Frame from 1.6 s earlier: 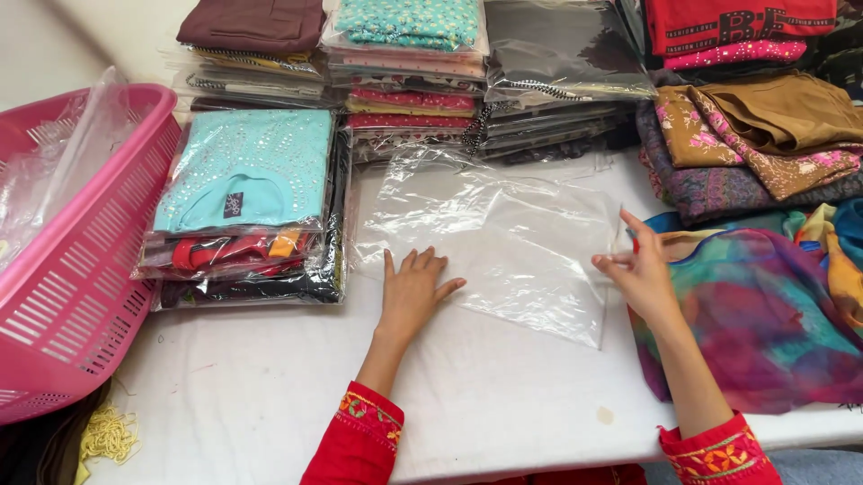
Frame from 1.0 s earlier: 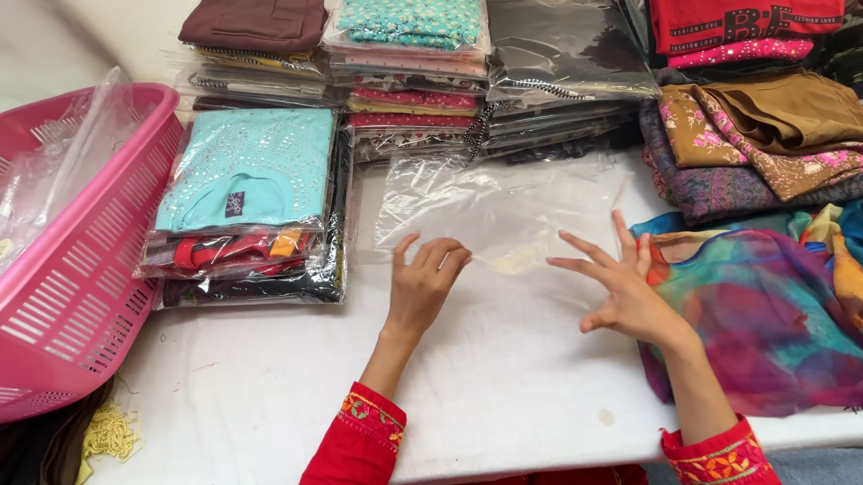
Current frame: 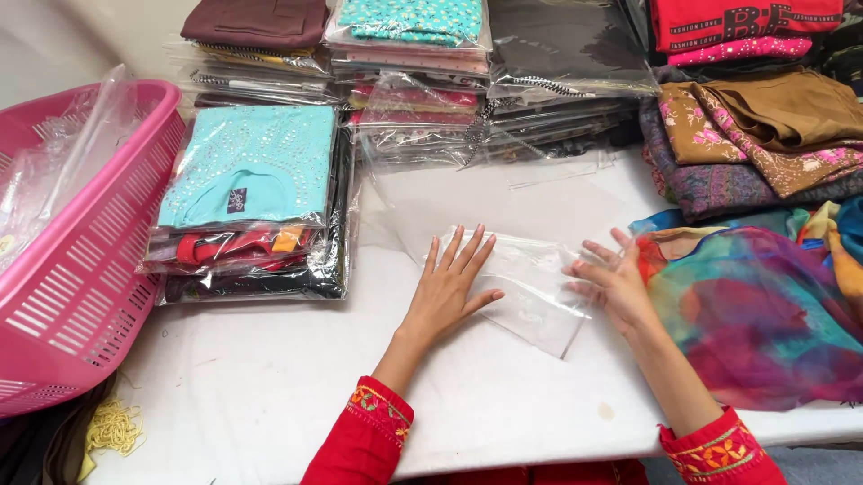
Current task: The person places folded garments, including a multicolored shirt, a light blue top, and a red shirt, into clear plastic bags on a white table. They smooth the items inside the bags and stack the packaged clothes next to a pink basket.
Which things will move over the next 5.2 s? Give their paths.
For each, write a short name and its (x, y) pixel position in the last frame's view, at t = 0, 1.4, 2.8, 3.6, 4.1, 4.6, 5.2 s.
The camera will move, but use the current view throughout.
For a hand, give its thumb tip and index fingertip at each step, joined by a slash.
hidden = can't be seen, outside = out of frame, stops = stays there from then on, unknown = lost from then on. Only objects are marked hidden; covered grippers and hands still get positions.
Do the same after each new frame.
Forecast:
clear plastic bag: (472, 236) (488, 270) (484, 261) (493, 299) stops
red printed shirt: (744, 19) (744, 19) outside (637, 189) (524, 279) (508, 280) (552, 258)
left hand: (504, 296)/(490, 236) (475, 271)/(455, 236) (550, 265)/(548, 267) (564, 267)/(497, 233) (463, 281)/(466, 271) (470, 283)/(461, 264) (514, 318)/(509, 281)
right hand: (581, 265)/(606, 237) (550, 269)/(554, 234) outside (737, 65)/(713, 62) (617, 199)/(593, 208) (549, 245)/(564, 230) (556, 239)/(563, 215)

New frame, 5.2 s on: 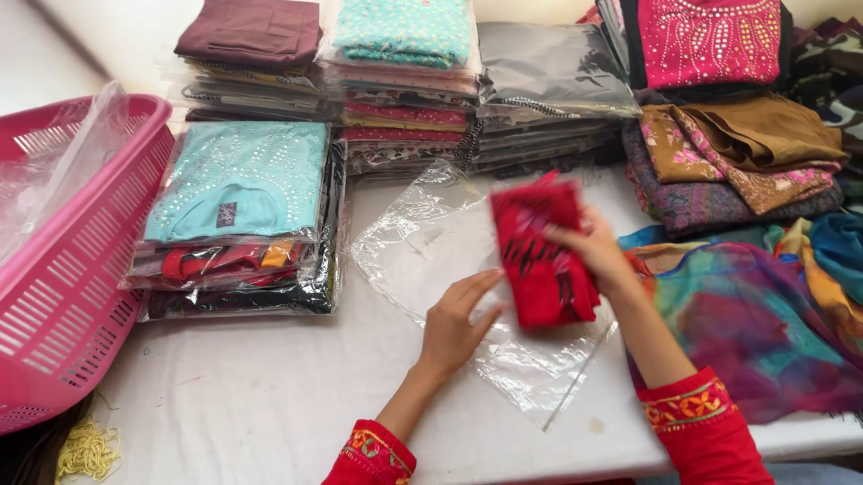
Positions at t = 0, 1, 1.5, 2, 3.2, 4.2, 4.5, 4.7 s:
clear plastic bag: (479, 290) (477, 271) (464, 264) (465, 258) (461, 257) (474, 264) (465, 258) (476, 263)
red printed shirt: (543, 253) (619, 357) (598, 364) (595, 353) (575, 342) (542, 312) (508, 295) (489, 278)
left hand: (507, 311)/(502, 276) (513, 307)/(521, 292) (512, 309)/(521, 292) (516, 315)/(492, 286) (508, 324)/(502, 322) (517, 326)/(507, 297) (509, 329)/(509, 313) (511, 324)/(515, 306)
right hand: (547, 238)/(553, 216) (587, 331)/(600, 285) (559, 372)/(538, 338) (533, 373)/(532, 320) (527, 365)/(513, 320) (514, 324)/(499, 281) (504, 312)/(484, 269) (479, 299)/(469, 252)

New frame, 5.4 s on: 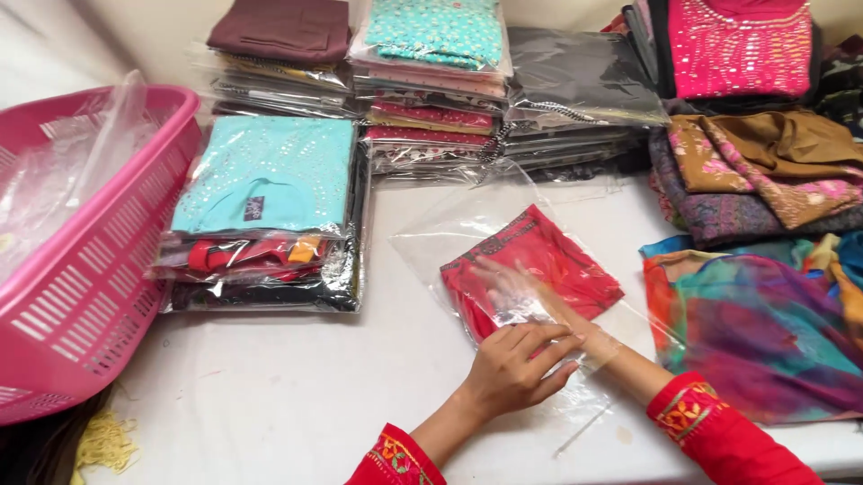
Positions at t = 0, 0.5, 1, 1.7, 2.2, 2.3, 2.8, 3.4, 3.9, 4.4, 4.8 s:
clear plastic bag: (533, 296) (531, 295) (533, 291) (538, 295) (547, 289) (546, 292) (552, 309) (526, 307) (504, 301) stops
red printed shirt: (530, 276) (528, 275) (524, 269) (514, 259) (511, 251) (510, 255) (511, 276) (491, 262) (484, 261) (478, 264) (476, 262)
left hand: (574, 365)/(577, 338) (570, 350)/(559, 313) (565, 332)/(554, 287) (555, 336)/(541, 294) (589, 373)/(573, 310) (584, 386)/(577, 319) (570, 389)/(588, 345) (534, 314)/(514, 271) (547, 333)/(545, 309) (557, 346)/(550, 306) (563, 354)/(545, 300)
right hand: (496, 300)/(483, 267) (472, 320)/(453, 281) (501, 318)/(485, 274) (500, 299)/(486, 252) (493, 278)/(484, 234) (493, 281)/(486, 236) (494, 275)/(505, 227) (458, 298)/(438, 261) (425, 274)/(409, 247) (434, 280)/(424, 246) (443, 289)/(439, 242)

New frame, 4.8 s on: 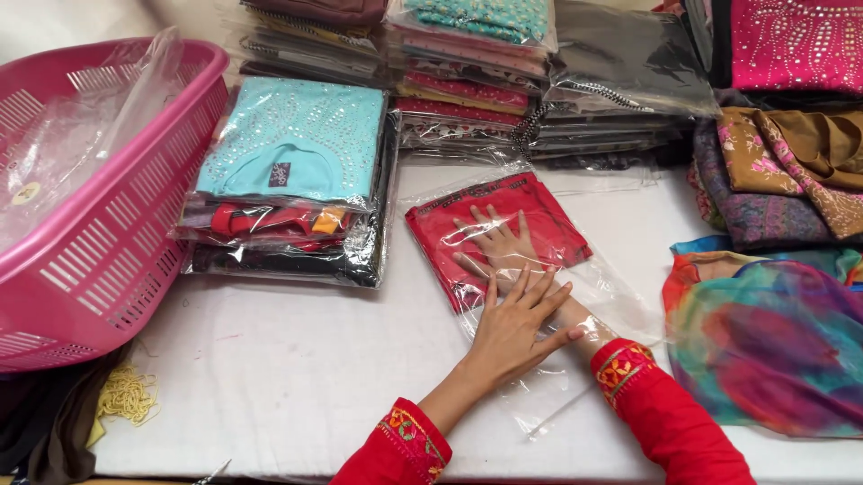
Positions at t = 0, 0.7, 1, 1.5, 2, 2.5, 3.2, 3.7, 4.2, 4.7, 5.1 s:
clear plastic bag: (526, 283) (550, 301) (557, 298) (542, 293) (547, 286) (570, 203) (531, 275) (536, 276) (531, 275) (542, 265) (395, 94)
red printed shirt: (496, 238) (508, 232) (517, 242) (509, 234) (525, 228) (570, 187) (528, 270) (533, 272) (528, 271) (542, 263) (394, 94)
left hand: (581, 338)/(565, 283) (530, 283)/(518, 246) (588, 433)/(586, 380) (456, 306)/(447, 324) (445, 295)/(446, 294) (451, 192)/(447, 185) (422, 285)/(417, 264) (461, 294)/(424, 264) (445, 276)/(419, 264) (485, 227)/(461, 203) (286, 41)/(226, 3)
right hand: (457, 264)/(457, 216) (565, 416)/(554, 349) (657, 419)/(627, 374) (592, 243)/(591, 244) (624, 234)/(615, 233) (708, 151)/(712, 129) (637, 251)/(630, 242) (609, 273)/(617, 255) (609, 273)/(628, 245) (606, 278)/(613, 264) (622, 275)/(619, 258)

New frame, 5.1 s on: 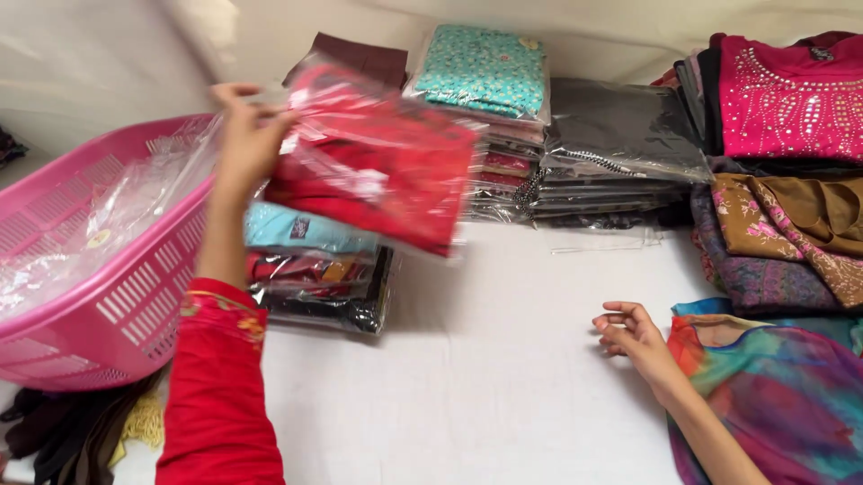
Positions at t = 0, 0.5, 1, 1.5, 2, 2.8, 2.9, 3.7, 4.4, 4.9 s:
clear plastic bag: (375, 159) (321, 193) (318, 193) (304, 186) (311, 185) (311, 177) stops
red printed shirt: (375, 159) (321, 193) (318, 193) (304, 186) (311, 185) (311, 176) stops
clear plastic bag: hidden hidden hidden hidden hidden (64, 23) (327, 76) (584, 292) (567, 274) (571, 251)
left hand: (294, 117)/(249, 91) (311, 180)/(283, 161) (324, 157)/(285, 142) (359, 171)/(299, 144) (334, 157)/(291, 137) (100, 62)/(95, 64) (351, 149)/(338, 132) (469, 264)/(502, 271) (534, 316)/(533, 289) (485, 273)/(471, 238)
right hand: (603, 323)/(604, 305) (602, 331)/(603, 311) (601, 336)/(601, 317) (598, 332)/(597, 317) (591, 336)/(589, 316) (591, 335)/(589, 316) (600, 322)/(589, 310) (637, 296)/(622, 280) (645, 345)/(646, 260) (655, 297)/(695, 254)

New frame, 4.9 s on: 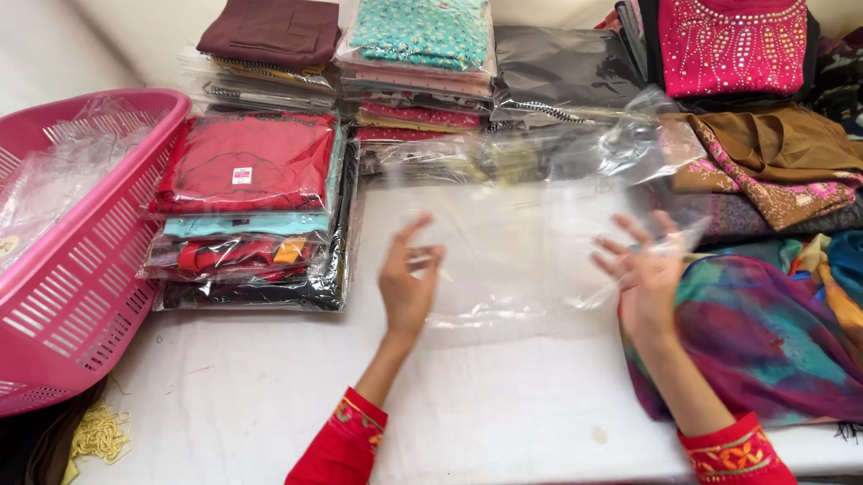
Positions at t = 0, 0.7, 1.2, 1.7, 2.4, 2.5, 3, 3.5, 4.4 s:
clear plastic bag: (533, 222) (536, 341) (532, 344) (539, 347) (540, 346) (547, 335) (468, 234) (494, 267) (473, 271)
left hand: (448, 254)/(431, 218) (447, 261)/(454, 248) (452, 254)/(449, 249) (487, 293)/(471, 232) (489, 279)/(495, 285) (488, 277)/(494, 285) (402, 248)/(364, 233) (483, 313)/(470, 274) (476, 285)/(475, 268)
right hand: (616, 260)/(649, 214) (609, 260)/(576, 236) (590, 249)/(623, 202) (510, 221)/(513, 218) (522, 203)/(524, 208) (529, 194)/(530, 197) (537, 213)/(547, 200) (540, 299)/(537, 259) (542, 288)/(543, 255)

